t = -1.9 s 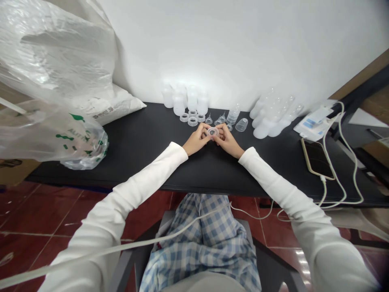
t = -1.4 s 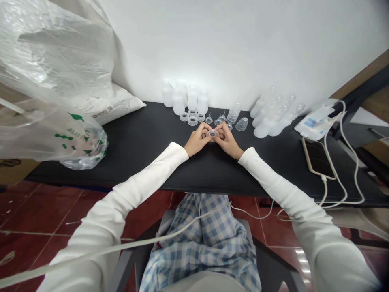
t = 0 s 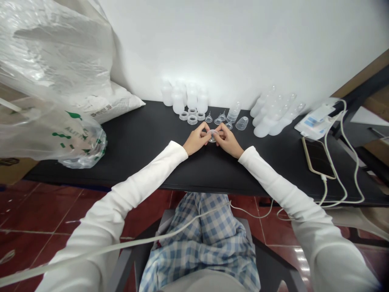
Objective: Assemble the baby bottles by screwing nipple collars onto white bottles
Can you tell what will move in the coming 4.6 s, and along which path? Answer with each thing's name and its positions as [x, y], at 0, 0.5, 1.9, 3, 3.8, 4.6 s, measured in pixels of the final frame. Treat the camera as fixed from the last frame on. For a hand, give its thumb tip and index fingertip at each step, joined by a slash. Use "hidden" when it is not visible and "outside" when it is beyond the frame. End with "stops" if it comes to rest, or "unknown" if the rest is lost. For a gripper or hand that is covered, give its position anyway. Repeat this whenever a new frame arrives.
screw collar with clear nipple: [213, 135] [212, 137] [212, 133] [213, 131] stops
left hand: [214, 134]/[208, 134] [213, 136]/[209, 134] [213, 133]/[208, 131] [212, 133]/[209, 128] [177, 113]/[158, 98] [182, 110]/[176, 97]
right hand: [211, 133]/[217, 135] [210, 134]/[216, 135] [211, 133]/[213, 131] [215, 130]/[217, 128] [216, 127]/[222, 125] [211, 134]/[217, 126]

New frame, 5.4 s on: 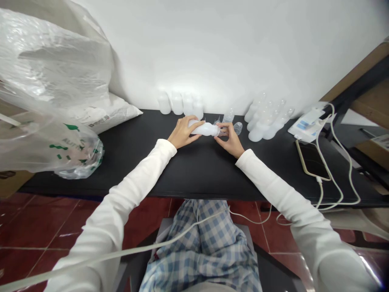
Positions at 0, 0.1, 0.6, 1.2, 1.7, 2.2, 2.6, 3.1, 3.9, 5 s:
white baby bottle: [202, 128] [203, 130] [198, 136] [200, 137] [199, 137] [203, 139] [201, 137] [199, 133] [197, 131] [195, 135]
clear bottle cap: [238, 127] [238, 127] [238, 127] [238, 127] [238, 127] [238, 127] [238, 127] [236, 128] [232, 131] [218, 134]
left hand: [199, 134]/[204, 122] [202, 137]/[204, 123] [196, 120]/[198, 133] [198, 124]/[200, 133] [199, 123]/[200, 132] [204, 134]/[201, 133] [197, 124]/[198, 131] [195, 124]/[196, 126] [192, 118]/[193, 126] [194, 122]/[195, 131]
right hand: [213, 137]/[217, 127] [213, 137]/[217, 128] [213, 139]/[213, 133] [214, 136]/[215, 132] [212, 139]/[210, 131] [219, 128]/[223, 141] [213, 136]/[213, 136] [234, 122]/[230, 116] [229, 125]/[229, 127] [218, 135]/[216, 130]

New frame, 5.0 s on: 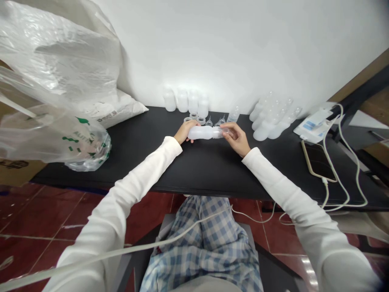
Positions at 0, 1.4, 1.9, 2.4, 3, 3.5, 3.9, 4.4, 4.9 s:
screw collar with clear nipple: [217, 132] [225, 138] [222, 135] [224, 129] [219, 131] [227, 126] [234, 126] [252, 121] [260, 111]
white baby bottle: [201, 132] [213, 138] [209, 136] [211, 132] [205, 133] [215, 134] [230, 134] [250, 127] [252, 123]
clear bottle cap: [224, 132] [229, 139] [227, 134] [229, 128] [226, 130] [233, 123] [235, 123] [253, 119] [263, 105]
left hand: [199, 120]/[200, 128] [209, 134]/[211, 133] [204, 124]/[205, 132] [205, 124]/[206, 127] [202, 119]/[202, 130] [212, 133]/[211, 130] [216, 146]/[219, 139] [213, 144]/[217, 142] [213, 144]/[218, 142]
right hand: [223, 133]/[221, 128] [227, 122]/[223, 135] [227, 127]/[225, 135] [230, 124]/[225, 124] [220, 133]/[224, 128] [230, 124]/[229, 123] [224, 131]/[237, 114] [243, 124]/[258, 113] [253, 116]/[268, 103]

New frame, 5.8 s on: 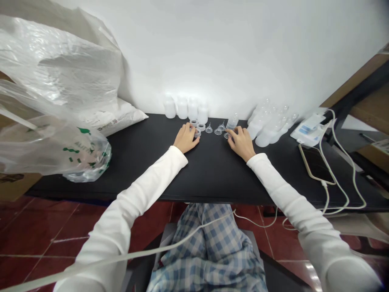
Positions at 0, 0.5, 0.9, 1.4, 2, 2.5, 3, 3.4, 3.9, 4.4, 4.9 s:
white screw collar ring: [197, 134] [201, 133] [205, 134] [209, 136] [209, 137] [210, 140] [211, 137] stops
clear silicone nipple: [227, 135] [226, 136] [209, 136] [212, 135] [210, 137] [211, 140] [211, 137] stops
left hand: [199, 136]/[196, 132] [200, 127]/[200, 133] [203, 125]/[205, 132] [211, 131]/[210, 134] [211, 137]/[208, 135] [207, 140]/[210, 139] [212, 138]/[211, 136] [215, 136]/[211, 135] [213, 137]/[209, 137] [213, 138]/[211, 137] [211, 140]/[210, 134]
right hand: [229, 136]/[226, 130] [223, 140]/[223, 133] [208, 136]/[209, 135] [212, 134]/[217, 136] [211, 136]/[211, 134] [208, 142]/[214, 139] [210, 138]/[216, 137] [213, 135]/[219, 136] [210, 136]/[217, 136] [210, 137]/[216, 139] [210, 138]/[213, 135]

